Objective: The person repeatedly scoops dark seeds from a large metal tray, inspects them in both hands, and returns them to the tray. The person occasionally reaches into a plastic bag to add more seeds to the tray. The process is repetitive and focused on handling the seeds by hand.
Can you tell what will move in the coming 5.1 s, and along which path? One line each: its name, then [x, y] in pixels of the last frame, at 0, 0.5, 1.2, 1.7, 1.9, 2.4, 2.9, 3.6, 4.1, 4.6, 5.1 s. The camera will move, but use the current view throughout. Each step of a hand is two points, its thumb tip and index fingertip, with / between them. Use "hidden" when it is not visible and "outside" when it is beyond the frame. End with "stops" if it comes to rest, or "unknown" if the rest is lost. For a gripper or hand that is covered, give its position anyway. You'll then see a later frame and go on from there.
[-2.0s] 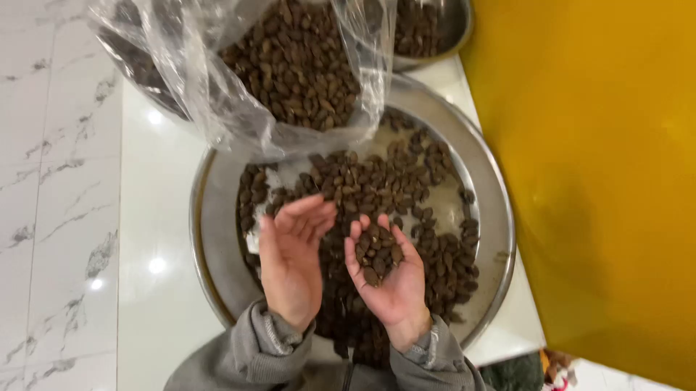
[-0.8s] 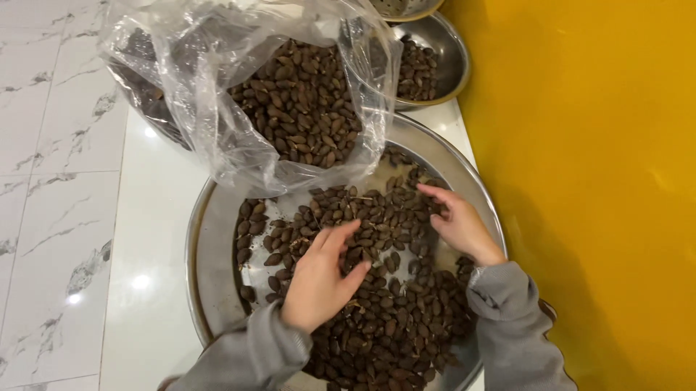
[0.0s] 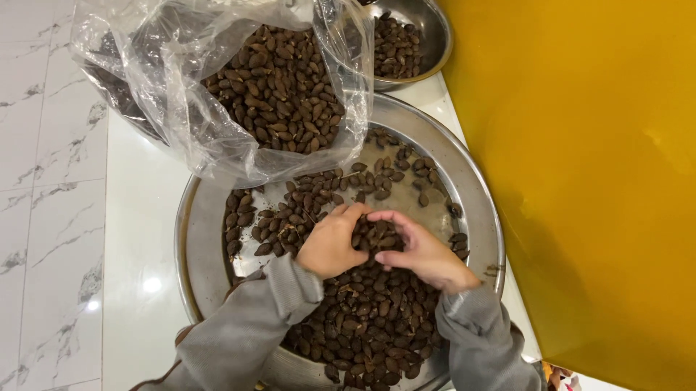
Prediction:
handful of dark brown seeds: [375, 236] [387, 253] [386, 262] [370, 272] [373, 272] [392, 268] [390, 271] [374, 279] [365, 288] [358, 286] [353, 293]
left hand: [367, 253]/[370, 213] [337, 229]/[348, 223] [363, 264]/[363, 245] [331, 238]/[360, 238] [332, 241]/[362, 236] [330, 258]/[352, 230] [330, 250]/[353, 244] [339, 248]/[375, 248] [338, 249]/[364, 253] [341, 256]/[346, 268] [345, 259]/[373, 251]
right hand: [375, 261]/[368, 220] [427, 232]/[394, 218] [426, 247]/[400, 226] [391, 260]/[366, 230] [397, 256]/[369, 231] [413, 253]/[390, 228] [410, 260]/[386, 230] [370, 290]/[358, 241] [360, 300]/[352, 242] [359, 276]/[357, 236] [384, 257]/[385, 233]

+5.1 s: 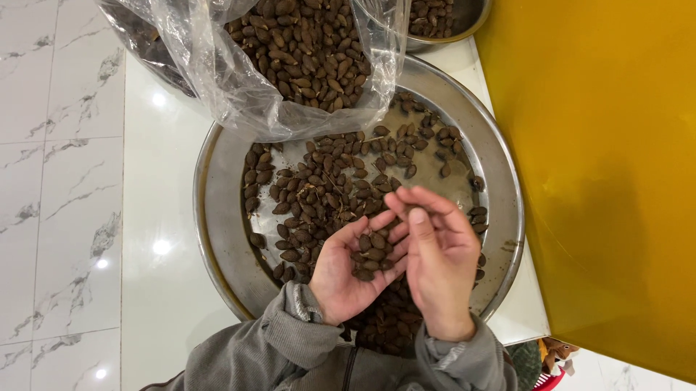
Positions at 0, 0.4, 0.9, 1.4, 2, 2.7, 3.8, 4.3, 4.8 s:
handful of dark brown seeds: [372, 254] [367, 245] [326, 74] hidden hidden hidden hidden hidden hidden
handful of dark brown seeds: hidden hidden hidden hidden [378, 212] [371, 216] [367, 214] [355, 209] [327, 190]
small handful of dark brown seeds: hidden hidden hidden hidden hidden [418, 225] [432, 226] [428, 203] hidden
left hand: [366, 221]/[395, 214] [355, 207]/[391, 206] [309, 48]/[327, 31] [293, 33]/[312, 29] [372, 263]/[380, 195] [378, 205]/[397, 189] [350, 191]/[376, 185] [337, 186]/[366, 180] [305, 167]/[336, 156]
right hand: [413, 216]/[416, 192] [425, 206]/[424, 186] [444, 91]/[446, 68] [429, 90]/[425, 78] [398, 233]/[389, 200] [423, 219]/[404, 200] [450, 220]/[423, 197] [441, 192]/[422, 177] outside

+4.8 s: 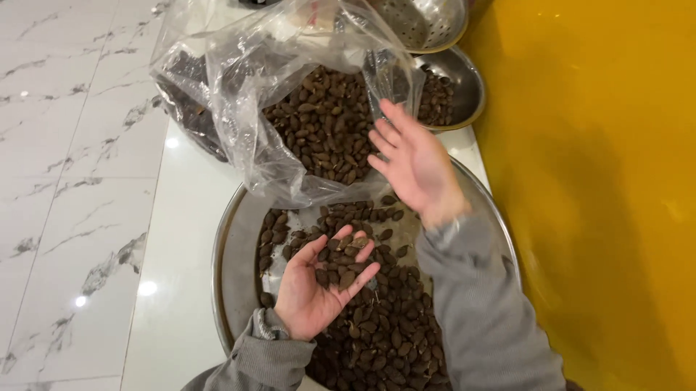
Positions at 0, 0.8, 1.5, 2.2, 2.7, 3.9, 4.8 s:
handful of dark brown seeds: [340, 261] [351, 268] [353, 269] [357, 271] [365, 273] [378, 274] [331, 122]
left hand: [322, 239]/[350, 229] [337, 243]/[365, 234] [340, 242]/[367, 233] [344, 248]/[373, 233] [347, 252]/[375, 233] [340, 274]/[357, 233] [260, 78]/[291, 79]
right hand: [399, 110]/[384, 100] [404, 279]/[401, 265] [401, 285]/[383, 276] [425, 289]/[418, 283] [379, 286]/[382, 275] [401, 263]/[393, 255] [377, 95]/[372, 84]

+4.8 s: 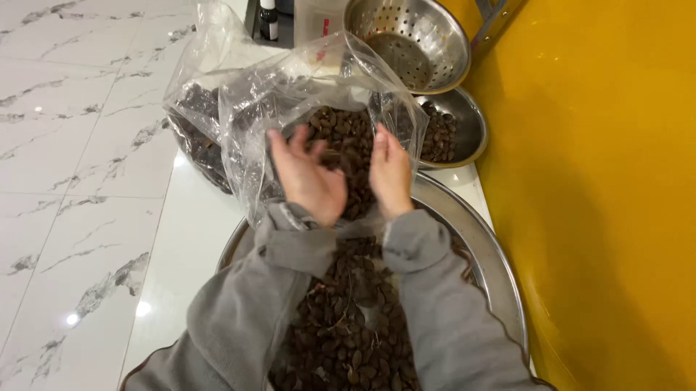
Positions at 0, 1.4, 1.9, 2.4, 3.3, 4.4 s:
handful of dark brown seeds: hidden [382, 388] [374, 376] [391, 368] [401, 362] outside
left hand: [268, 127]/[297, 123] outside/[377, 349] outside/[376, 348] [376, 377]/[388, 342] [362, 355]/[378, 338] [356, 338]/[394, 341]
right hand: [380, 139]/[376, 128] outside/[389, 364] outside/[369, 363] [425, 348]/[392, 342] [432, 358]/[401, 328] outside/[351, 355]

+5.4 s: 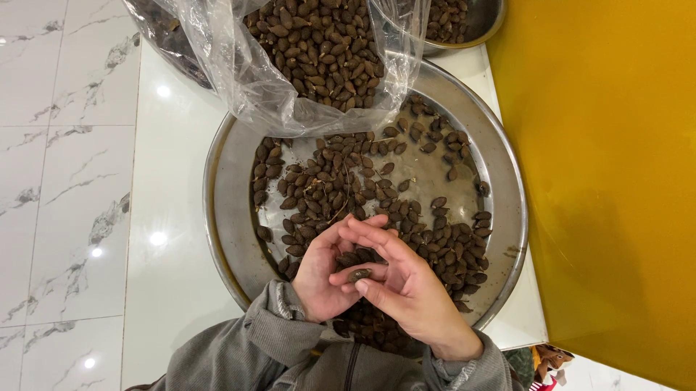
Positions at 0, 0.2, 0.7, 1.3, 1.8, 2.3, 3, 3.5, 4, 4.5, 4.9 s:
handful of dark brown seeds: [357, 258] [357, 258] [355, 253] [352, 254] [348, 241] [295, 4] hidden hidden hidden hidden hidden
handful of dark brown seeds: hidden hidden hidden hidden hidden hidden [396, 256] [393, 248] [412, 246] stops
left hand: [353, 219]/[384, 218] [351, 217]/[384, 218] [351, 219]/[383, 219] [350, 219]/[380, 221] [347, 211]/[367, 211] outside [372, 303]/[389, 225] [384, 254]/[388, 234] [376, 238]/[389, 206] [374, 222]/[392, 222] [365, 216]/[382, 232]
right hand: [356, 281]/[351, 223] [356, 278]/[354, 219] [360, 277]/[361, 226] [361, 267]/[358, 233] [387, 241]/[383, 219] [437, 256]/[452, 214] [407, 274]/[412, 234] [407, 244]/[396, 229] [446, 219]/[409, 205] [452, 227]/[419, 203] [458, 228]/[415, 204]

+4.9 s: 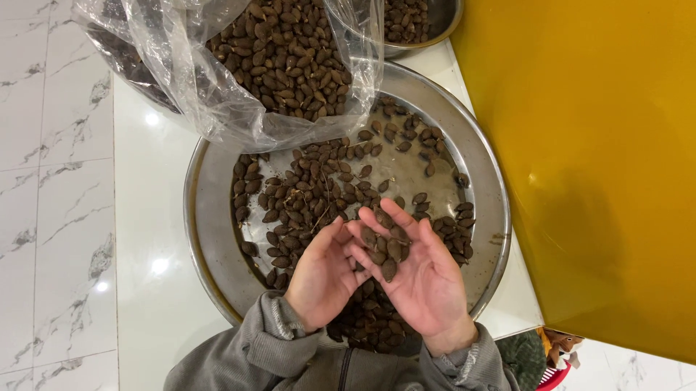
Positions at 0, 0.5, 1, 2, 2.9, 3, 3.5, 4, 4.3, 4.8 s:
handful of dark brown seeds: [385, 244] [379, 246] [379, 244] [355, 267] [350, 262] [344, 259] [284, 33] hidden hidden hidden
left hand: [340, 221]/[357, 235] [349, 227]/[365, 236] [346, 225]/[375, 226] [347, 227]/[363, 238] [348, 230]/[373, 229] [341, 227]/[368, 228] [251, 7]/[270, 23] [363, 227]/[361, 193] [349, 295]/[355, 225] [361, 274]/[357, 229]
right hand: [424, 222]/[382, 204] [436, 225]/[389, 202] [437, 225]/[392, 204] [358, 259]/[345, 239] [405, 238]/[410, 205] [406, 227]/[411, 200] outside [392, 215]/[384, 188] [380, 284]/[379, 235] [370, 238]/[367, 233]

